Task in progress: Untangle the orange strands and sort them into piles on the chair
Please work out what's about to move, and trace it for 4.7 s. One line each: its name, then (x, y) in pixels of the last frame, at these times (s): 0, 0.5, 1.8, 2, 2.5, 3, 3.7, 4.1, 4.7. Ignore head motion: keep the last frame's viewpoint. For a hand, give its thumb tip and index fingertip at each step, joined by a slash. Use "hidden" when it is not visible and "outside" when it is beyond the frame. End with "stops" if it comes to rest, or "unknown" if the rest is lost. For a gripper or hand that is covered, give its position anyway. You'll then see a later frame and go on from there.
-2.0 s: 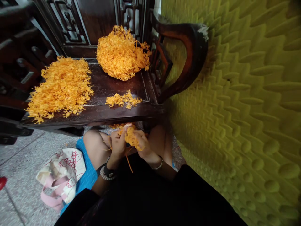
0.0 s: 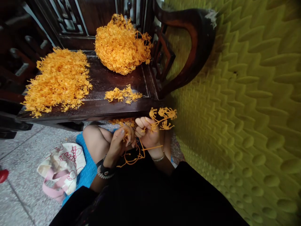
orange branching plastic sprig: (153, 126) (133, 128) (141, 132) (134, 126) (135, 122) (135, 125) (135, 136) (144, 132) (143, 120)
left hand: (124, 130)/(129, 140) (120, 130)/(127, 127) (66, 116)/(82, 123) (97, 119)/(101, 116) (130, 130)/(126, 139) (120, 126)/(125, 137) (122, 119)/(121, 131) (121, 88)/(121, 90) (132, 116)/(135, 120)
right hand: (144, 116)/(149, 127) (142, 118)/(145, 128) (145, 133)/(148, 141) (137, 128)/(135, 140) (137, 125)/(136, 138) (136, 125)/(140, 136) (134, 136)/(140, 143) (144, 129)/(153, 138) (144, 118)/(144, 130)

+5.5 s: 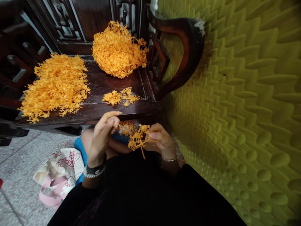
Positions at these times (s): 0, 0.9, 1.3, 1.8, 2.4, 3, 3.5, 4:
orange branching plastic sprig: (139, 137) (129, 139) (145, 136) (142, 133) (140, 137) (127, 133) (138, 131) (128, 134)
left hand: (113, 117)/(119, 114) (117, 129)/(127, 135) (89, 88)/(95, 90) (126, 101)/(124, 92) (143, 127)/(130, 135) (116, 110)/(106, 126) (84, 82)/(86, 102) (119, 89)/(118, 94)
right hand: (147, 134)/(155, 140) (132, 148)/(147, 155) (153, 136)/(162, 146) (149, 131)/(158, 142) (142, 136)/(153, 144) (125, 136)/(136, 149) (141, 130)/(148, 142) (119, 131)/(121, 133)

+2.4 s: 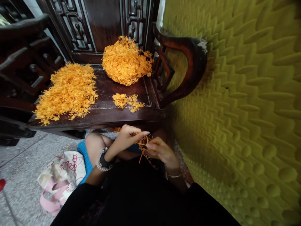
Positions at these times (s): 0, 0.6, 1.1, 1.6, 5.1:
orange branching plastic sprig: (144, 144) (131, 140) (142, 138) (131, 141) hidden
left hand: (148, 134)/(135, 142) (122, 118)/(112, 132) (96, 91)/(96, 108) (125, 97)/(124, 102) (132, 132)/(134, 130)
right hand: (146, 144)/(157, 152) (130, 143)/(140, 156) (146, 138)/(152, 150) (122, 138)/(125, 140) (156, 153)/(158, 150)

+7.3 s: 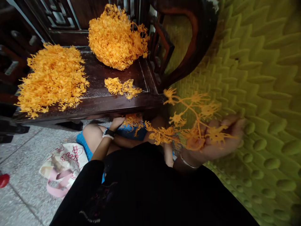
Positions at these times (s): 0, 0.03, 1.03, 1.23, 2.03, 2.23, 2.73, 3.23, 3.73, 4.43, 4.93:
orange branching plastic sprig: (189, 121) (191, 120) (187, 121) (189, 118) (156, 125) (142, 129) (137, 135) (133, 141) (142, 138) (145, 130) (141, 138)
left hand: (125, 118)/(123, 115) (125, 118)/(123, 115) (148, 134)/(146, 133) (145, 124)/(146, 123) (138, 102)/(143, 102) (138, 110)/(143, 108) (126, 115)/(129, 116) (124, 121)/(126, 130) (134, 121)/(129, 134) (121, 119)/(127, 108) (134, 124)/(138, 129)
right hand: (246, 116)/(223, 127) (242, 115)/(220, 127) (228, 111)/(209, 121) (235, 110)/(214, 120) (187, 106)/(164, 98) (170, 118)/(159, 99) (131, 128)/(135, 138) (133, 135)/(137, 142) (134, 130)/(143, 138) (154, 116)/(154, 128) (141, 116)/(147, 129)

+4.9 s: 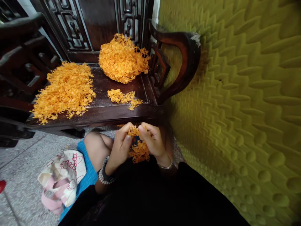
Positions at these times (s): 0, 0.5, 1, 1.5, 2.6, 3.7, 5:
orange branching plastic sprig: (138, 146) (146, 150) (141, 132) (136, 149) (136, 134) (136, 146) (159, 133)
left hand: (133, 132)/(136, 137) (120, 126)/(120, 139) (122, 129)/(124, 133) (127, 128)/(130, 140) (137, 126)/(137, 131) (113, 117)/(116, 136) (101, 108)/(104, 106)
right hand: (139, 125)/(145, 138) (146, 123)/(151, 136) (149, 119)/(149, 121) (144, 123)/(149, 134) (143, 122)/(141, 119) (156, 114)/(155, 122) (188, 111)/(185, 113)

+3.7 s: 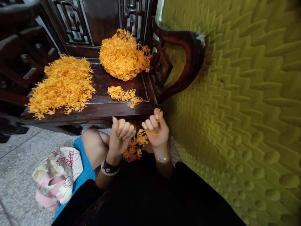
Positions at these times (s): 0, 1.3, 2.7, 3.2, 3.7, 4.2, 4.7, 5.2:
orange branching plastic sprig: (137, 143) (160, 131) (143, 132) (146, 146) (135, 121) (143, 123) (155, 137) (136, 152)
left hand: (115, 114)/(118, 133) (102, 105)/(106, 103) (141, 121)/(138, 121) (132, 140)/(128, 149) (105, 121)/(111, 124) (127, 95)/(128, 89) (153, 142)/(152, 119) (138, 124)/(133, 138)
right hand: (158, 112)/(156, 121) (190, 111)/(187, 113) (145, 121)/(141, 121) (155, 125)/(156, 141) (159, 113)/(154, 126) (173, 119)/(167, 131) (167, 119)/(163, 130) (153, 109)/(149, 126)

